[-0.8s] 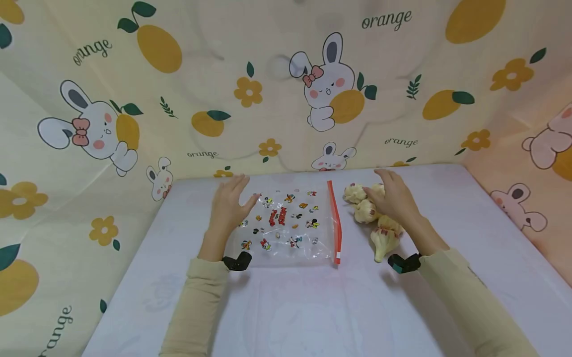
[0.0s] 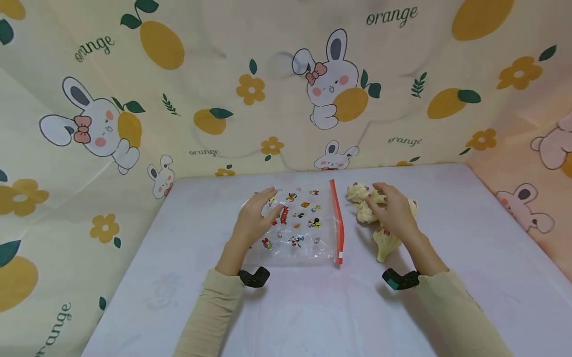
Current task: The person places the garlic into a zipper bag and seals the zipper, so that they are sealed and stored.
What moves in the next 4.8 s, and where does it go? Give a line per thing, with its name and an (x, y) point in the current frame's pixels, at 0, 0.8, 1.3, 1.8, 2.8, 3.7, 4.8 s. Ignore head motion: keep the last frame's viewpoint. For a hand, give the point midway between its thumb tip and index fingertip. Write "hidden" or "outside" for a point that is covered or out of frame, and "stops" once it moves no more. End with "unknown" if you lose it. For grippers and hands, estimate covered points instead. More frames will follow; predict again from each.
left hand: (285, 199) (320, 210) (334, 208) (336, 212) (331, 209) (323, 205) (301, 204)
right hand: (375, 193) (359, 201) (358, 202) (356, 203) (352, 214) (347, 219) (340, 224)

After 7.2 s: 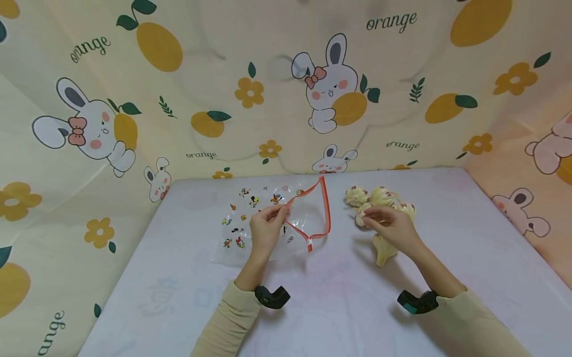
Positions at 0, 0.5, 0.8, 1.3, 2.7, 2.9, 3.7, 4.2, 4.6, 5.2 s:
garlic bulb: (384, 249) (384, 249) (384, 249) (384, 249) (376, 248) (375, 246) (368, 238) (362, 231) (355, 226) (347, 220)
right hand: (368, 217) (388, 219) (397, 225) (400, 236) (387, 246) (386, 244) (381, 235) (375, 229) (367, 225) (359, 218)

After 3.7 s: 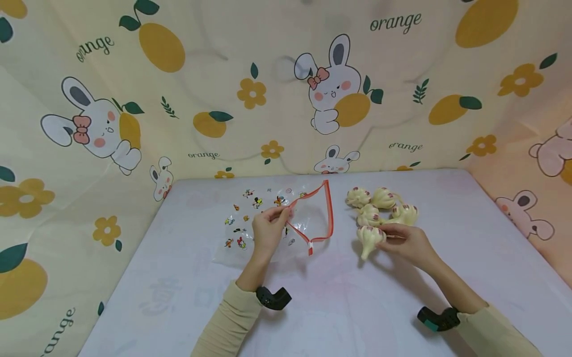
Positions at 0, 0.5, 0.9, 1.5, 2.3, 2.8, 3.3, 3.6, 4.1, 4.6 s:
garlic bulb: (370, 239) (363, 232) (356, 228) (348, 221) (337, 216) (325, 219) (299, 229) stops
right hand: (383, 237) (376, 230) (368, 226) (360, 219) (348, 213) (337, 217) (334, 223) (337, 224) (348, 229) (368, 225)

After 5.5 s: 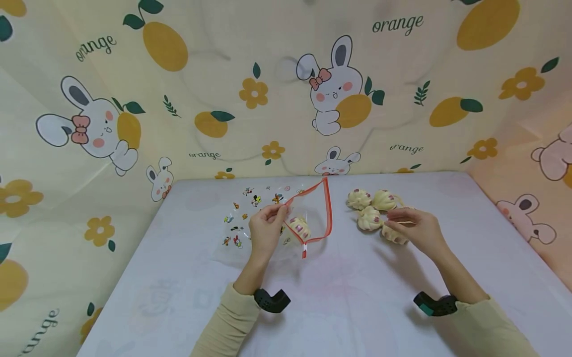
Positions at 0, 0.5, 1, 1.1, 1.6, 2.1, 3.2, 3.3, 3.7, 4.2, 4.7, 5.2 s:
right hand: (392, 219) (406, 216) (414, 213) (415, 213) (414, 215) (411, 214) (407, 218) (407, 217) (408, 218) (409, 217) (406, 215) (401, 212)

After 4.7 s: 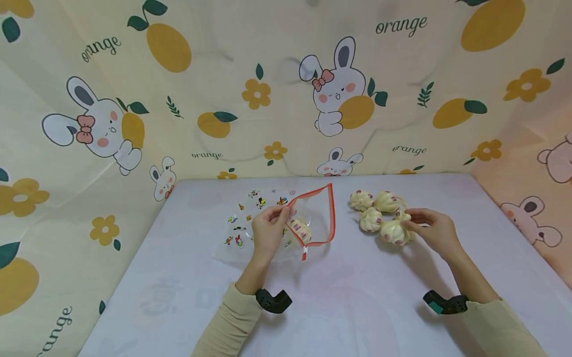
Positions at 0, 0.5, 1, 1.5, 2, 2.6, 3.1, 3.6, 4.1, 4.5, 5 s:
garlic bulb: (394, 231) (389, 228) (379, 225) (370, 223) (357, 221) (347, 221) (335, 219) (325, 221) (318, 227) (315, 231) (309, 232)
right hand: (408, 216) (404, 214) (396, 210) (386, 208) (373, 207) (362, 205) (352, 205) (341, 208) (334, 215) (329, 220) (329, 228)

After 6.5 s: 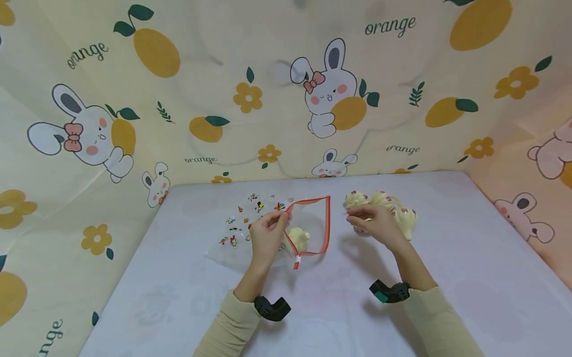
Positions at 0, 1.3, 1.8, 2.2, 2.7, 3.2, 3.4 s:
right hand: (352, 216) (402, 199) (413, 201) (414, 202) (412, 208) (412, 212) (411, 213)

